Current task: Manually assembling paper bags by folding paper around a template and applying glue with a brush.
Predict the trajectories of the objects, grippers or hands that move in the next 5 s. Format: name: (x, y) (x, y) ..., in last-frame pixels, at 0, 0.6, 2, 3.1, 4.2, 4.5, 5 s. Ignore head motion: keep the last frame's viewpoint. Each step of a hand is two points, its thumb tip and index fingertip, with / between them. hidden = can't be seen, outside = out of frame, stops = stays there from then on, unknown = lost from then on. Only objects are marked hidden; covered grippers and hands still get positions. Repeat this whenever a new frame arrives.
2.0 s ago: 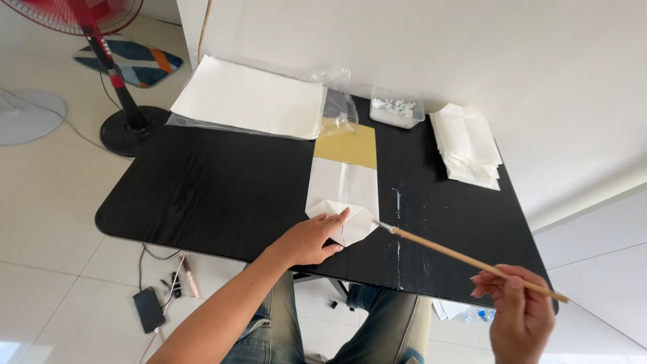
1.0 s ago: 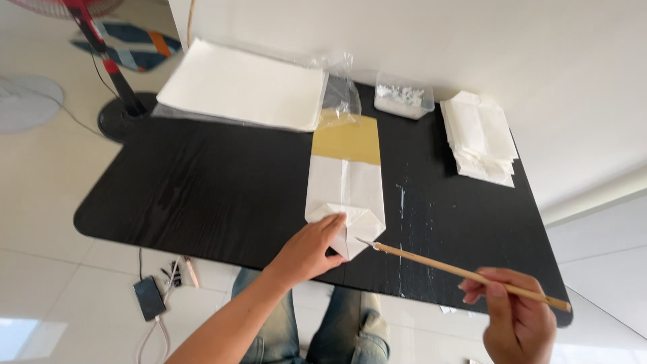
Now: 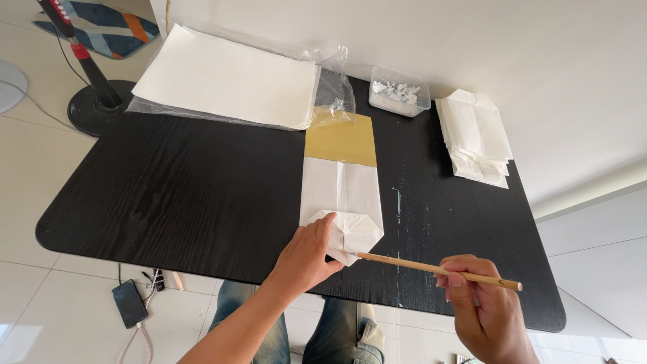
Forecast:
wooden glue brush: (435, 269) (444, 280) (447, 282) (446, 273) (441, 263) (447, 283) (439, 241)
right hand: (448, 276)/(451, 271) (462, 286)/(459, 290) (472, 286)/(466, 284) (469, 277)/(465, 278) (464, 265)/(456, 265) (479, 283)/(470, 285) (484, 238)/(477, 231)

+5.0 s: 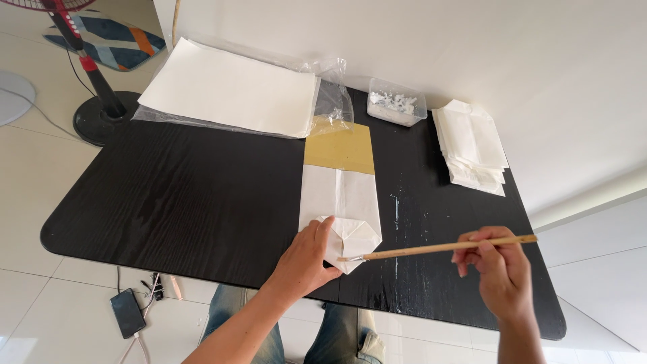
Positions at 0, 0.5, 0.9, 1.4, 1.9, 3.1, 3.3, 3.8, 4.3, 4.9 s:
wooden glue brush: (439, 248) (420, 237) (413, 234) (424, 228) (424, 226) (431, 235) (448, 239) (432, 240) (426, 240) (432, 244)
left hand: (338, 271)/(331, 220) (336, 269)/(326, 219) (336, 269)/(324, 218) (337, 270)/(324, 220) (338, 268)/(326, 220) (341, 272)/(327, 220) (339, 273)/(327, 219) (343, 275)/(329, 217) (347, 280)/(329, 218) (348, 280)/(330, 219)
right hand: (484, 245)/(476, 238) (465, 230)/(455, 225) (457, 221)/(447, 218) (467, 216)/(458, 212) (462, 209)/(453, 208) (472, 222)/(463, 219) (493, 228)/(483, 225) (473, 229)/(463, 226) (469, 229)/(458, 225) (476, 236)/(466, 231)

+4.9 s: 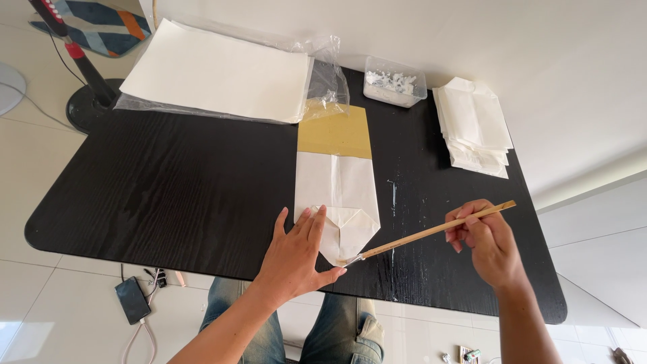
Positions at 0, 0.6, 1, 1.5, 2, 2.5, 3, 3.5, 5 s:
wooden glue brush: (427, 233) (437, 235) (435, 236) (444, 236) (477, 146) (422, 103) stops
white paper bag: (337, 205) (337, 205) (337, 206) (337, 206) (332, 206) (331, 207) (332, 202) (332, 204) (310, 240)
yellow cardboard template: (334, 135) (334, 135) (334, 135) (334, 135) (334, 135) (334, 135) (334, 135) (334, 135) (332, 170)
left hand: (341, 272)/(320, 211) (341, 272)/(320, 210) (338, 270)/(320, 209) (339, 271)/(320, 209) (332, 251)/(320, 195) (330, 244)/(324, 188) (328, 234)/(330, 213) (332, 230)/(329, 211) (333, 268)/(317, 232)
right hand: (472, 223)/(461, 219) (485, 222)/(474, 217) (484, 221)/(472, 219) (495, 227)/(484, 219) (505, 162)/(509, 156) (428, 111)/(430, 109) (409, 164)/(431, 156) (339, 238)/(350, 206) (367, 240)/(362, 226)

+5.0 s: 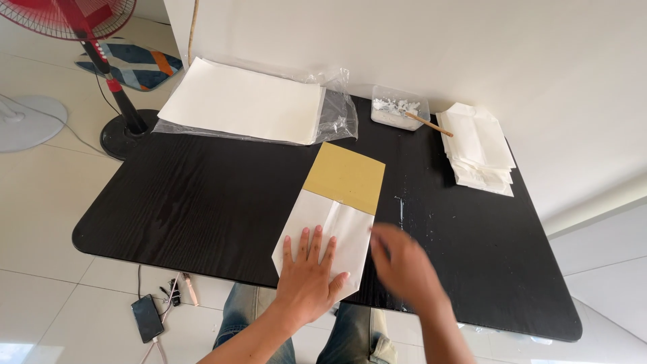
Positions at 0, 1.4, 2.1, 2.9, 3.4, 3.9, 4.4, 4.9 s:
white paper bag: (323, 246) (333, 294) (334, 293) (317, 290) (319, 293) (320, 294) (321, 293) (326, 311)
yellow cardboard template: (345, 181) (324, 230) (327, 227) (328, 233) (329, 233) (330, 235) (330, 234) (334, 228)
left hand: (344, 272)/(330, 239) (330, 286)/(327, 271) (345, 259)/(321, 223) (317, 294)/(326, 326) (319, 297)/(317, 317) (320, 301)/(320, 317) (320, 302)/(318, 319) (322, 352)/(326, 359)
right hand: (376, 245)/(372, 232) (341, 179)/(347, 190) (323, 170)/(331, 183) (326, 172)/(336, 183) (327, 174)/(337, 183) (326, 172)/(337, 183) stops

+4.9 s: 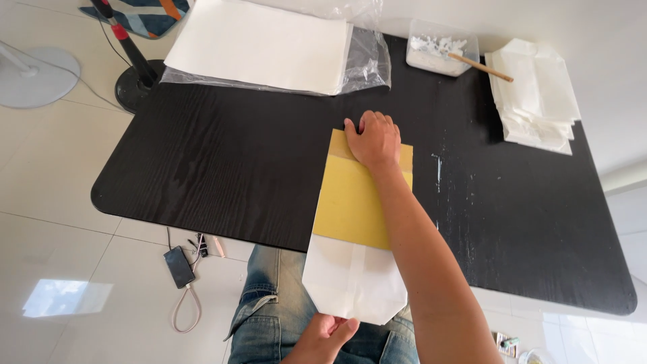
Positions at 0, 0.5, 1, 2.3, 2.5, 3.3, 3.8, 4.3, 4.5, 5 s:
white paper bag: (354, 280) (353, 283) (302, 308) (499, 254) (580, 154) (531, 89) stops
yellow cardboard template: (360, 192) (359, 192) (355, 198) (379, 199) (362, 200) (355, 199) (357, 208) (366, 210) (371, 198) (361, 196)
left hand: (350, 320)/(353, 327) (332, 302)/(338, 289) (259, 342)/(238, 346) (410, 228)/(397, 214) (356, 155)/(345, 161) (335, 160)/(334, 164) (331, 185)/(308, 161) (320, 219)/(304, 188) (344, 164)/(324, 128) (290, 107)/(284, 83)
right hand: (351, 125)/(364, 138) (354, 124)/(365, 136) (349, 121)/(359, 137) (532, 234)/(529, 226) (617, 142)/(620, 134) (549, 87)/(574, 76) (410, 272)/(419, 248) (399, 251)/(432, 225) (386, 183)/(426, 158) (374, 127)/(379, 114)

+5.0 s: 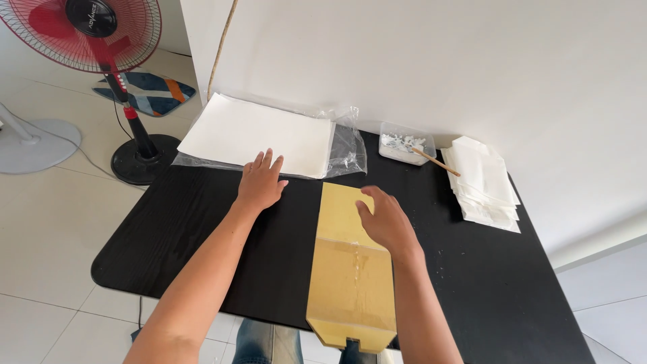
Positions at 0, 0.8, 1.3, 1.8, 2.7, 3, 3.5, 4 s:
white paper sheet: (260, 135) (255, 132) (255, 132) (271, 166) (411, 287) (526, 326) outside (510, 307)
left hand: (285, 183)/(281, 162) (279, 179)/(278, 171) (275, 177)/(275, 172) (265, 176)/(265, 170) (361, 315)/(352, 279) (451, 345)/(448, 318) (510, 339)/(501, 317) (400, 265)/(399, 258)
right hand: (360, 206)/(364, 193) (325, 168)/(321, 165) (315, 155)/(312, 152) (325, 139)/(324, 127) (408, 212)/(405, 189) (582, 247)/(590, 220) outside outside

